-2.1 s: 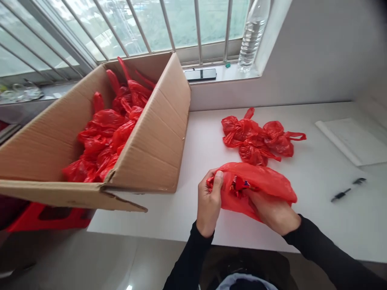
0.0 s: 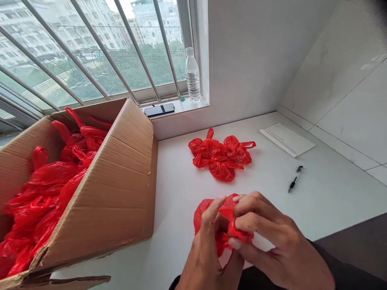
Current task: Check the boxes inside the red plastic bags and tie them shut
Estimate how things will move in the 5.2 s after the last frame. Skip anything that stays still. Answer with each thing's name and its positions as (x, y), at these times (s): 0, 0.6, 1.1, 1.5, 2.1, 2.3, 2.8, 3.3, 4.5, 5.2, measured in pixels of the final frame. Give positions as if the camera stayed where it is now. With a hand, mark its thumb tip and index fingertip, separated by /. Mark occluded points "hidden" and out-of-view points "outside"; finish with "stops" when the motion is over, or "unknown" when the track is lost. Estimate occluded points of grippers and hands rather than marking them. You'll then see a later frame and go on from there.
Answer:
left hand: (236, 235)/(223, 199) (243, 232)/(219, 198) (208, 199)/(219, 212) (209, 200)/(218, 220) (211, 215)/(217, 202) (208, 209)/(216, 198) (209, 207)/(212, 196) (191, 230)/(195, 220) (196, 225)/(201, 219) (194, 225)/(206, 236)
right hand: (234, 237)/(237, 243) (239, 233)/(240, 233) (235, 202)/(227, 204) (229, 206)/(228, 207) (216, 205)/(210, 203) (216, 201)/(205, 200) (219, 190)/(219, 194) (236, 185)/(237, 189) (238, 174)/(233, 182) (232, 171)/(232, 180)

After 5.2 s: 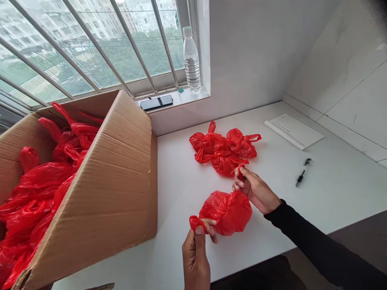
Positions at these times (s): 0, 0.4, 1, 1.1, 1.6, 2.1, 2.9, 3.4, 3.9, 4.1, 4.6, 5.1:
red plastic bag with small boxes: (227, 213) (228, 209) (220, 207) (218, 209) (219, 220) (221, 221) (227, 222) (229, 225) (224, 221) (223, 221) (227, 225) (225, 220)
left hand: (200, 227)/(214, 238) (212, 210)/(220, 200) (216, 206)/(222, 200) (214, 207)/(220, 201) (226, 241)/(210, 204) (223, 232)/(224, 219) (210, 218)/(223, 220) (201, 210)/(202, 200) (194, 209)/(199, 201) (195, 208)/(203, 208) (216, 202)/(220, 193) (205, 197)/(212, 191)
right hand: (239, 167)/(238, 177) (238, 171)/(229, 176) (228, 210)/(220, 187) (225, 223)/(213, 192) (227, 198)/(228, 207) (230, 205)/(228, 208) (241, 189)/(243, 201) (240, 188)/(232, 186) (239, 188)/(232, 185) (239, 186)/(231, 186) (221, 204)/(212, 199) (232, 184)/(226, 187)

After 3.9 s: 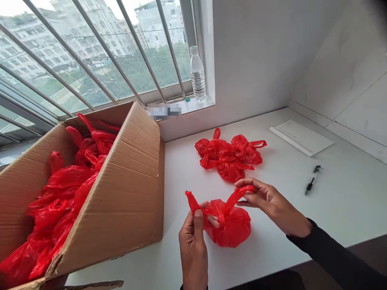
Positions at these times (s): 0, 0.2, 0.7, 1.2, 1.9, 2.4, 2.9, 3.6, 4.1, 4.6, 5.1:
red plastic bag with small boxes: (229, 224) (227, 223) (231, 227) (229, 222) (232, 215) stops
left hand: (199, 211)/(204, 204) (200, 210)/(208, 211) (220, 205)/(225, 196) (210, 200)/(217, 194) (207, 203)/(217, 206) (209, 206)/(220, 211) (211, 212)/(219, 226) (201, 209)/(211, 205) (201, 209)/(212, 204) (204, 210)/(215, 211) (204, 212)/(209, 205)
right hand: (242, 191)/(236, 188) (242, 190)/(235, 189) (225, 206)/(216, 200) (236, 187)/(230, 190) (242, 176)/(247, 191) (242, 175)/(248, 189) (242, 173)/(248, 186) (247, 177)/(237, 180) (247, 182)/(239, 191) (245, 181)/(243, 194) (243, 191)/(240, 188)

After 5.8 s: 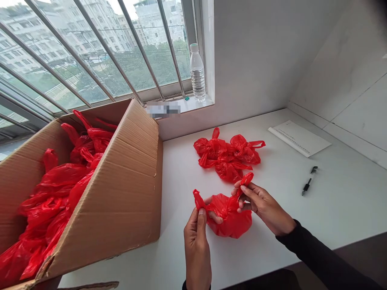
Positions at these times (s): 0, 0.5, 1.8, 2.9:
right hand: (241, 185)/(236, 189) (241, 185)/(236, 190) (241, 185)/(234, 187) (240, 178)/(229, 179)

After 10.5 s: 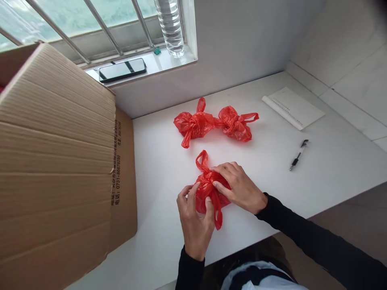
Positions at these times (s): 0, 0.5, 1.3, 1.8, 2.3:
red plastic bag with small boxes: (212, 191) (219, 190) (217, 195) (211, 202) (215, 203)
left hand: (207, 197)/(202, 185) (200, 196)/(195, 181) (189, 198)/(192, 193) (190, 209)/(190, 206) (175, 217)/(179, 214)
right hand: (215, 179)/(209, 173) (236, 177)/(230, 167) (242, 173)/(241, 174) (220, 204)/(207, 194) (235, 209)/(233, 212)

